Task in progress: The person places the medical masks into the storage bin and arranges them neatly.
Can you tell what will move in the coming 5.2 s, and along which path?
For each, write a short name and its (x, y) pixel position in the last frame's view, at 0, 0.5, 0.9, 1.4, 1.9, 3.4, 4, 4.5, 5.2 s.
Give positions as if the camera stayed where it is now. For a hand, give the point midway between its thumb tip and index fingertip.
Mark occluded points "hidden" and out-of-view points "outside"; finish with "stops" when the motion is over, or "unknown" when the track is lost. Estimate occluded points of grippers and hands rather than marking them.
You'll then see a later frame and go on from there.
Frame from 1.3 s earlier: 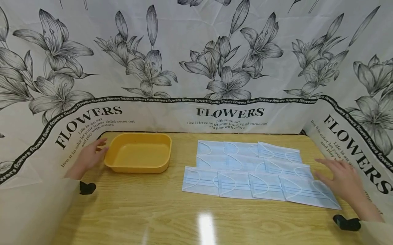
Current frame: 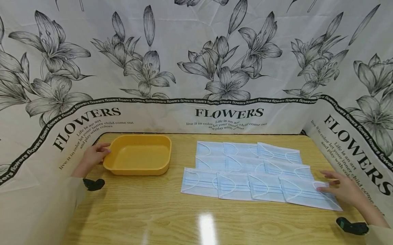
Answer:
light blue medical mask: (308, 193) (308, 193) (308, 193) (309, 193) (309, 193) (312, 189) (309, 182) (300, 176) (290, 171)
right hand: (323, 178) (326, 182) (327, 183) (327, 185) (329, 184) (340, 175) (336, 172) (327, 169) (318, 164)

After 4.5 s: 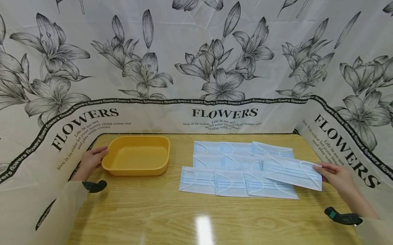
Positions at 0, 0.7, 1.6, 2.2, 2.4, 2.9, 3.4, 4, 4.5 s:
light blue medical mask: (292, 171) (283, 167) (258, 164) (242, 162) (238, 161) (229, 157) (219, 154) (210, 154) (200, 153)
right hand: (317, 165) (309, 160) (284, 157) (265, 152) (262, 152) (253, 148) (244, 146) (235, 145) (225, 144)

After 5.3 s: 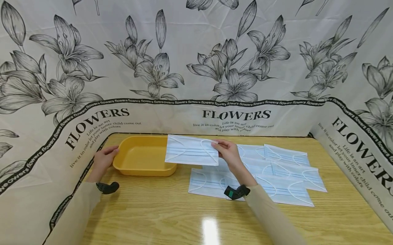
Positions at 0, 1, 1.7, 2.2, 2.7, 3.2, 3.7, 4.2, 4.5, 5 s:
light blue medical mask: (192, 150) (164, 151) (155, 148) (150, 147) (147, 148) (142, 152) (142, 154) (142, 155) stops
right hand: (218, 142) (191, 141) (181, 138) (175, 137) (170, 137) (165, 141) (165, 143) (165, 144) stops

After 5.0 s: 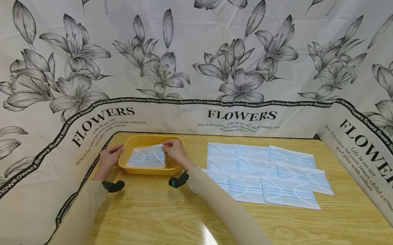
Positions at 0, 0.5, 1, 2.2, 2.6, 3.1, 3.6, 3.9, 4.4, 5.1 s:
right hand: (168, 146) (172, 146) (174, 144) (184, 147) (188, 148) (195, 151) (205, 156) (213, 158) (222, 163) (235, 165)

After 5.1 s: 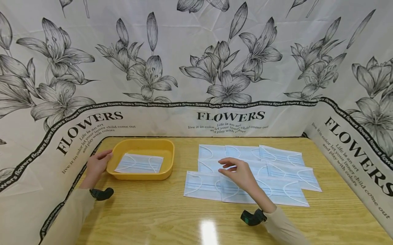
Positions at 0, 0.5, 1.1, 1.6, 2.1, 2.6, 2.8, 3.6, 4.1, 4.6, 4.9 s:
right hand: (224, 166) (235, 166) (246, 168) (256, 168) (268, 168) (281, 166) (286, 167) (303, 165) (310, 165) (316, 165) (319, 167)

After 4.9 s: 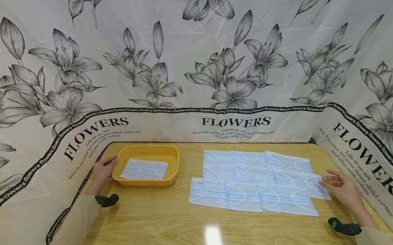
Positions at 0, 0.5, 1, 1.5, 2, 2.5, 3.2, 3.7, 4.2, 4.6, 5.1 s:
light blue medical mask: (300, 182) (300, 182) (300, 182) (300, 182) (301, 182) (302, 182) (304, 180) (306, 178) (306, 170) (305, 165) (300, 165)
right hand: (328, 174) (329, 175) (324, 177) (324, 178) (327, 176) (328, 174) (331, 172) (331, 171) (333, 165) (332, 161) (326, 162)

